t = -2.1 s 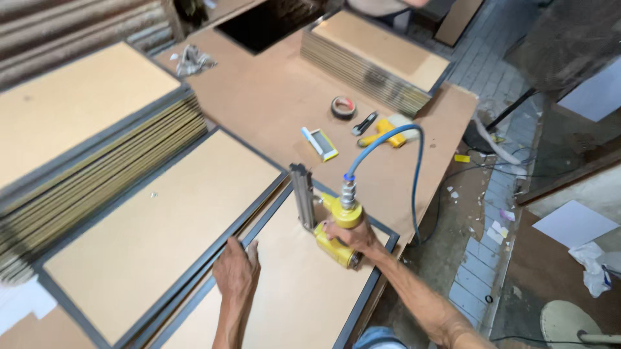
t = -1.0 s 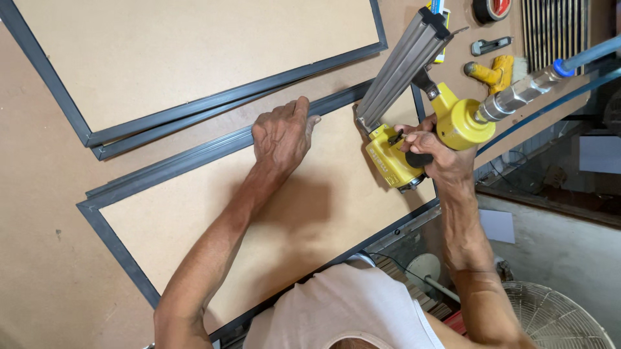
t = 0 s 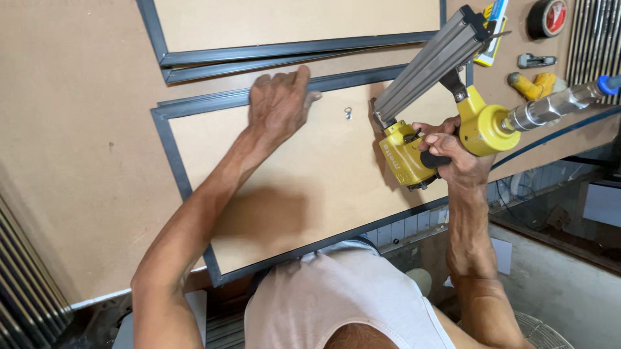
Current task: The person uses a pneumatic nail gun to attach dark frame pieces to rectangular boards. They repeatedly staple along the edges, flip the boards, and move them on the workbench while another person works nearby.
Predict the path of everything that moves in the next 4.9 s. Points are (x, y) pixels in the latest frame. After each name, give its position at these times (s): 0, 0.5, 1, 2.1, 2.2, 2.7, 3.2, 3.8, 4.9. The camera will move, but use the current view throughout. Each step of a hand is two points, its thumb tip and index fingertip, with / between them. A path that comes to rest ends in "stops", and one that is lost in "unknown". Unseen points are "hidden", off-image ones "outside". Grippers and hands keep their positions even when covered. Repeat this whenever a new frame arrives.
yellow pneumatic nail gun: (441, 111) (381, 111) (376, 112) (239, 86) (241, 85) (267, 163) (277, 162) (391, 17) (398, 190)
dark-framed rectangular board: (315, 170) (317, 168) (319, 171) (281, 177) (282, 177) (272, 182) (273, 178) (302, 165) (289, 168)
left hand: (318, 95)/(302, 83) (285, 98)/(273, 89) (280, 99)/(277, 86) (226, 233)/(204, 214) (226, 233)/(204, 213) (225, 227)/(201, 210) (228, 222)/(202, 205) (227, 216)/(189, 206) (297, 244)/(254, 213)
right hand: (441, 139)/(449, 125) (382, 146)/(389, 124) (377, 145)/(386, 126) (266, 115)/(278, 107) (268, 117)/(280, 111) (289, 199)/(295, 184) (293, 189)/(307, 183) (430, 48)/(437, 48) (406, 204)/(415, 191)

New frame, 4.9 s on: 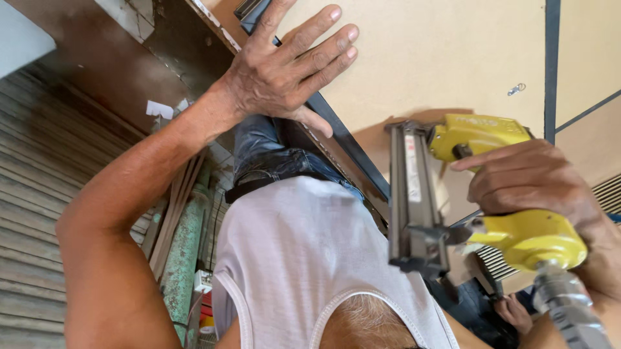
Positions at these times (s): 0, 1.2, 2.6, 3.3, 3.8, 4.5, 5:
yellow pneumatic nail gun: (480, 199) (548, 211) (478, 260) (500, 265) (423, 218) (426, 223) (422, 223)
dark-framed rectangular board: (432, 68) (445, 124) (458, 152) (382, 72) (393, 42) (407, 26) hidden
left hand: (312, 130)/(338, 53) (329, 149)/(348, 94) (376, 204)/(402, 160) (374, 187)/(394, 150) outside outside unknown
right hand: (480, 215)/(486, 214) (508, 304)/(511, 290) (490, 300)/(487, 280) (481, 273)/(488, 276) (411, 215)/(413, 219) stops

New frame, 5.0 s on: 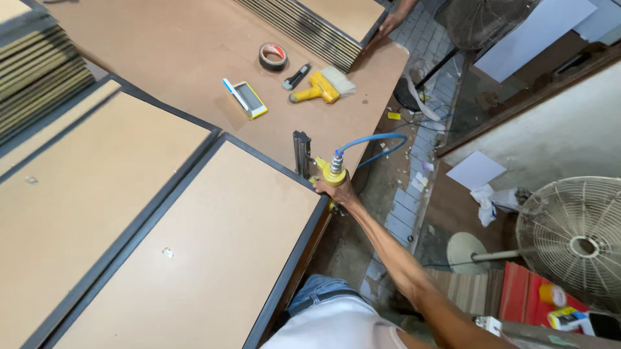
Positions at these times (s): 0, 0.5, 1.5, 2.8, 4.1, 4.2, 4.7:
yellow pneumatic nail gun: (320, 170) (331, 164) (336, 164) (345, 248) (334, 187) (323, 183) (271, 185)
dark-framed rectangular board: hidden hidden (53, 218) (63, 194) stops
dark-framed rectangular board: (199, 271) (199, 271) (199, 271) (226, 246) (191, 292) stops
right hand: (316, 184)/(318, 180) (325, 175)/(325, 172) (332, 172)/(334, 169) (350, 257)/(353, 252) (340, 201)/(333, 190) (320, 195)/(317, 187) (251, 208)/(254, 195)

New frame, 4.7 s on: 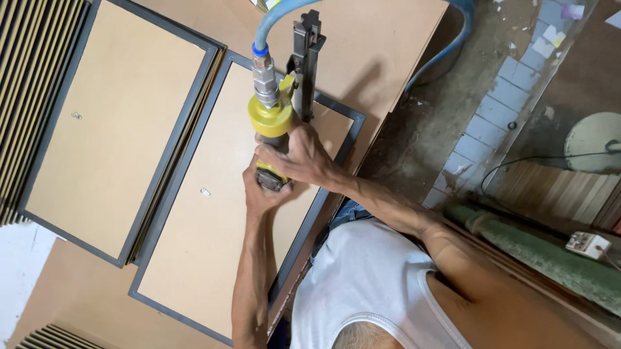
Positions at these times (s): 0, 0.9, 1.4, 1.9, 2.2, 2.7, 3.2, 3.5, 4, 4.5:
yellow pneumatic nail gun: (281, 116) (287, 122) (238, 103) (227, 99) (225, 96) (306, 88) (294, 68) (270, 78) (245, 81) (213, 164)
dark-framed rectangular board: (243, 208) (243, 208) (243, 208) (243, 208) (243, 208) (255, 190) (263, 193) (271, 210) (272, 210) (266, 204)
left hand: (293, 180)/(280, 154) (284, 179)/(274, 161) (251, 163)/(237, 145) (240, 158)/(226, 138) (242, 158)/(228, 136) (197, 210)/(169, 204) (185, 207)/(172, 212) (195, 210)/(183, 215) (193, 209)/(182, 216) (185, 207)/(178, 204)
right hand: (261, 148)/(264, 132) (262, 154)/(266, 131) (219, 135)/(227, 109) (205, 129)/(214, 104) (202, 129)/(213, 94) (302, 100)/(304, 84) (305, 79)/(306, 66) (278, 90)/(276, 78) (256, 95)/(250, 83) (235, 180)/(219, 170)

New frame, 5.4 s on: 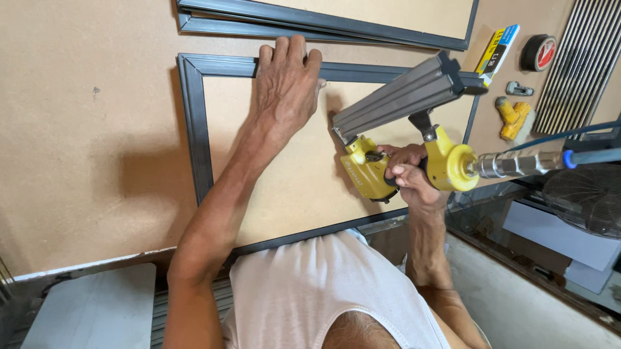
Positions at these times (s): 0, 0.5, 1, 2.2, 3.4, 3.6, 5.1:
yellow pneumatic nail gun: (412, 145) (397, 144) (331, 61) (312, 130) outside outside (401, 202)
dark-framed rectangular board: (325, 150) (330, 143) (299, 161) (299, 159) (324, 153) (318, 155) (306, 147)
left hand: (317, 82)/(310, 65) (284, 122)/(240, 70) (242, 199)/(205, 171) (247, 180)/(216, 155) (298, 214)/(267, 168) (298, 214)/(270, 167) (304, 213)/(271, 169)
right hand: (400, 172)/(409, 162) (394, 167)/(401, 166) (346, 91)/(353, 82) (324, 164)/(341, 158) outside outside (415, 227)/(428, 207)

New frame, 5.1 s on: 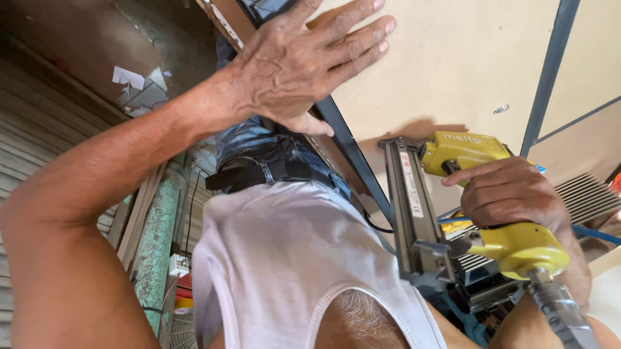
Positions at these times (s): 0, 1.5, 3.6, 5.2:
yellow pneumatic nail gun: (466, 208) (451, 246) (413, 240) (333, 283)
dark-framed rectangular board: (451, 68) (447, 160) outside hidden
left hand: (321, 128)/(377, 46) (354, 173)/(392, 145) outside unknown
right hand: (466, 240)/(478, 234) (476, 266)/(471, 255) (412, 240)/(411, 243) (320, 290)/(321, 288)

